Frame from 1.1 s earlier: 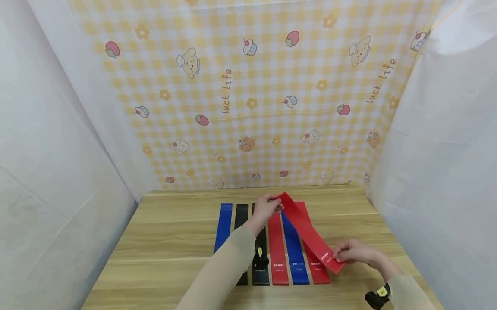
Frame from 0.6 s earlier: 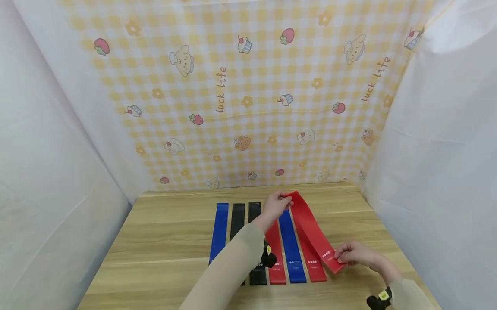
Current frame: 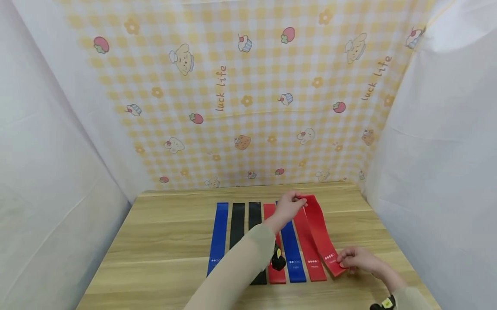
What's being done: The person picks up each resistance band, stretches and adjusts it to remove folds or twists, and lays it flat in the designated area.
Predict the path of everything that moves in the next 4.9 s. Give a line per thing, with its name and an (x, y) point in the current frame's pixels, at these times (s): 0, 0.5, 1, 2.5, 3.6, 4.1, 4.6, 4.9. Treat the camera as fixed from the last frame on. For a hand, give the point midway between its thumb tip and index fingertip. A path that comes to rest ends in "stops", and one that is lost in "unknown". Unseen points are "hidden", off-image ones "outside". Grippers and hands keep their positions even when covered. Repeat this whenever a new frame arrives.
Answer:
red resistance band: (320, 233) (326, 237) (329, 241) stops
left hand: (304, 201) (315, 205) (324, 209) (323, 212) (329, 212) (327, 222) (331, 216) (327, 222)

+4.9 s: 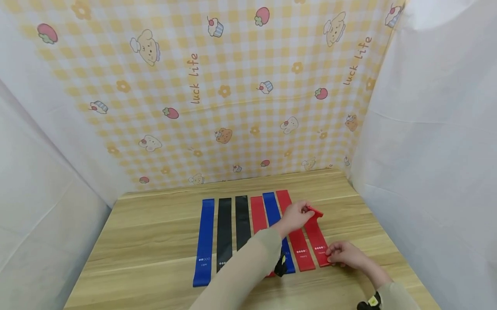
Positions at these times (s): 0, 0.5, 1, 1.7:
left hand: (313, 213) (309, 211) (303, 219) (299, 215)

